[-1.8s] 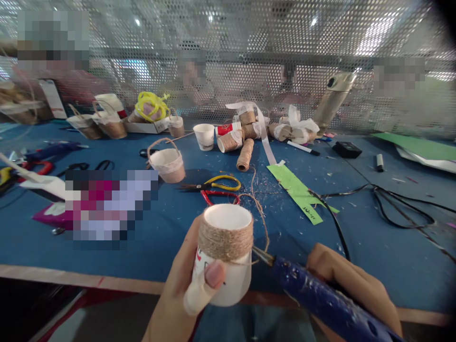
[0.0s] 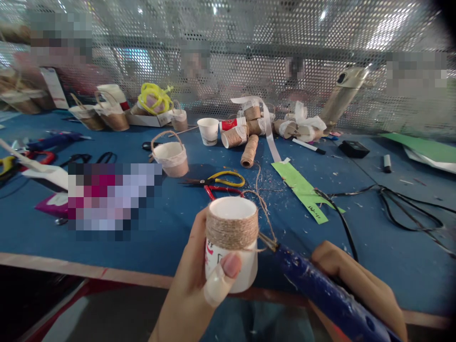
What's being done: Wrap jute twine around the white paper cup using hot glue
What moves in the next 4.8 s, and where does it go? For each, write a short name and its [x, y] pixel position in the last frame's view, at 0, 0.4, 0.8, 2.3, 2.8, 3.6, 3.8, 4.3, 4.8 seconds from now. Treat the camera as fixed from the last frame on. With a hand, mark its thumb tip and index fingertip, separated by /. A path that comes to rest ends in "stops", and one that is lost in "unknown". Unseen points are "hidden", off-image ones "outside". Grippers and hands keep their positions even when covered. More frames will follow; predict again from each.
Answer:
left hand: [238, 244]/[233, 212] [237, 244]/[233, 212] [239, 246]/[233, 213] [239, 245]/[231, 212] [242, 244]/[233, 212] [244, 246]/[232, 212] [248, 256]/[236, 214] [243, 248]/[231, 211] [243, 246]/[230, 212]
right hand: [306, 273]/[325, 302] [305, 269]/[322, 298] [305, 271]/[325, 300] [307, 270]/[321, 297] [309, 272]/[323, 298] [310, 273]/[326, 301] [311, 274]/[324, 302] [308, 276]/[323, 300] [306, 275]/[319, 294]

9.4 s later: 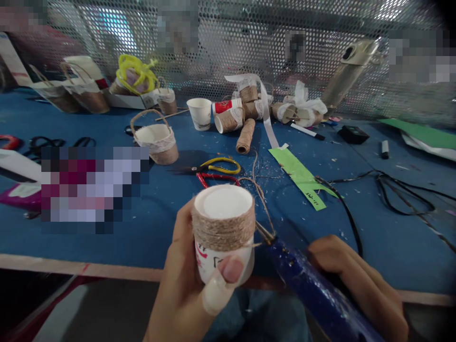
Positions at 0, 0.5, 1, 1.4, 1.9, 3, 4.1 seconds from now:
left hand: [241, 246]/[222, 200] [241, 244]/[221, 201] [239, 244]/[223, 203] [234, 237]/[218, 201] [233, 237]/[219, 201] [244, 231]/[222, 197] [234, 240]/[219, 199]

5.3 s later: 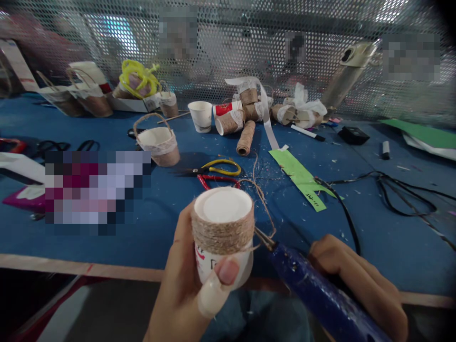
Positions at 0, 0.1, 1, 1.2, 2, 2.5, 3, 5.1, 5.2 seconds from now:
blue hot glue gun: [321, 295] [321, 295] [319, 293] [319, 295] [321, 298] [348, 253] [358, 238] [359, 273] [349, 261]
jute twine strand: [264, 203] [264, 203] [264, 203] [264, 203] [264, 203] [264, 203] [270, 244] [273, 250] [289, 210]
right hand: [310, 264]/[328, 299] [309, 264]/[328, 300] [312, 262]/[328, 296] [310, 261]/[328, 298] [312, 257]/[335, 299] [280, 242]/[290, 226] [272, 237]/[300, 248] [306, 262]/[312, 282] [301, 252]/[309, 264]

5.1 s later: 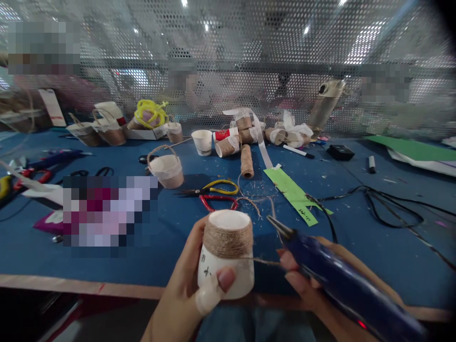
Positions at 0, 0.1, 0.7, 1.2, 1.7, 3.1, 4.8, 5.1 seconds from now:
blue hot glue gun: [341, 280] [331, 270] [325, 296] [325, 301] [324, 302] [318, 311] [314, 313] [313, 313]
jute twine strand: [267, 262] [280, 226] stops
left hand: [238, 257]/[225, 220] [237, 258]/[226, 220] [236, 254]/[226, 219] [244, 255]/[226, 220] [244, 256]/[226, 220] stops
right hand: [295, 272]/[304, 293] [291, 263]/[300, 275] [299, 269]/[321, 297] [301, 273]/[325, 304] [307, 271]/[325, 305] [302, 280]/[316, 308] [302, 280]/[312, 313] [298, 283]/[310, 314]

